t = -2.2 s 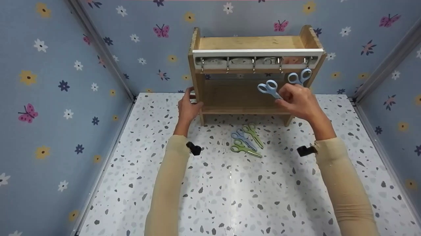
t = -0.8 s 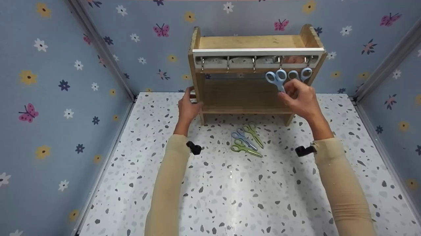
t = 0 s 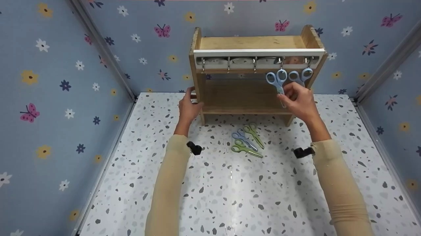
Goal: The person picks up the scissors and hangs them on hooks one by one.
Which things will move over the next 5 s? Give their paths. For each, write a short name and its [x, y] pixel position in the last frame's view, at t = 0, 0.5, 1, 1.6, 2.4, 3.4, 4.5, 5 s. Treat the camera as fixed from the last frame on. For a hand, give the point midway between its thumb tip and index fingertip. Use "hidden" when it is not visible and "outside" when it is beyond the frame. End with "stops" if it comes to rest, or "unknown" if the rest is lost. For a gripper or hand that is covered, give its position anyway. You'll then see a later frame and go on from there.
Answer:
right hand: [276, 92] [276, 92] [274, 94] [273, 97] [271, 98] [269, 104] [262, 114] [258, 116]

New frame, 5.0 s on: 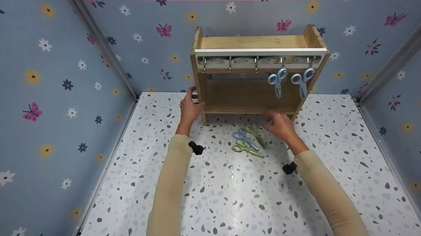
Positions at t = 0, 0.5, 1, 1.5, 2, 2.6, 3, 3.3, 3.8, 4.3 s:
right hand: [259, 116] [256, 120] [256, 124] [256, 130] [254, 132] [253, 136] stops

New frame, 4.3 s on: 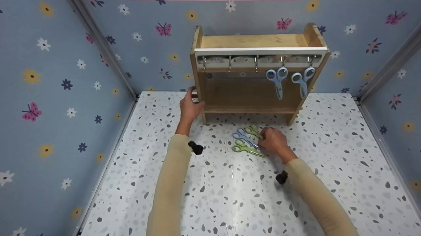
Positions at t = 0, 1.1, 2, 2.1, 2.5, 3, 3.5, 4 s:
green scissors: [255, 133] [254, 134] [254, 134] [254, 133] [256, 130] [256, 126] [257, 121] [257, 118]
right hand: [256, 136] [258, 137] [257, 137] [256, 136] [256, 132] [258, 129] [259, 124] [259, 121]

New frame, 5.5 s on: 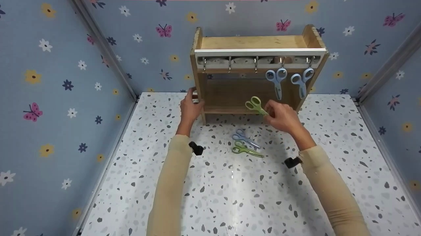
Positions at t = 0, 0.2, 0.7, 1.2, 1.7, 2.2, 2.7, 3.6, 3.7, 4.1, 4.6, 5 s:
green scissors: [258, 108] [258, 105] [257, 101] [256, 96] [256, 91] [256, 86] [255, 84] stops
right hand: [261, 112] [261, 110] [260, 105] [259, 102] [259, 96] [259, 93] [258, 90] [256, 90] stops

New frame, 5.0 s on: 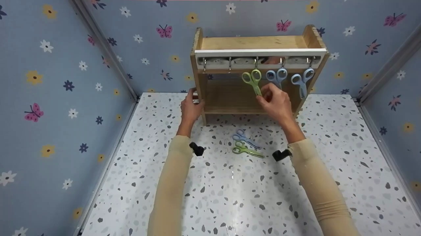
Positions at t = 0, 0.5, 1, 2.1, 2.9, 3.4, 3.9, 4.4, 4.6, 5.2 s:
right hand: [255, 92] [254, 94] [252, 93] [254, 97] [254, 104] [253, 106] [250, 111] [247, 117] [246, 119] [244, 126]

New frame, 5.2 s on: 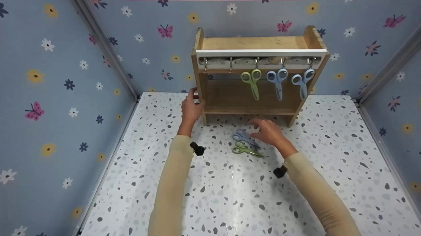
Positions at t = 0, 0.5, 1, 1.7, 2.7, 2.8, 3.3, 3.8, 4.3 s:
right hand: [244, 127] [244, 130] [244, 134] [245, 139] stops

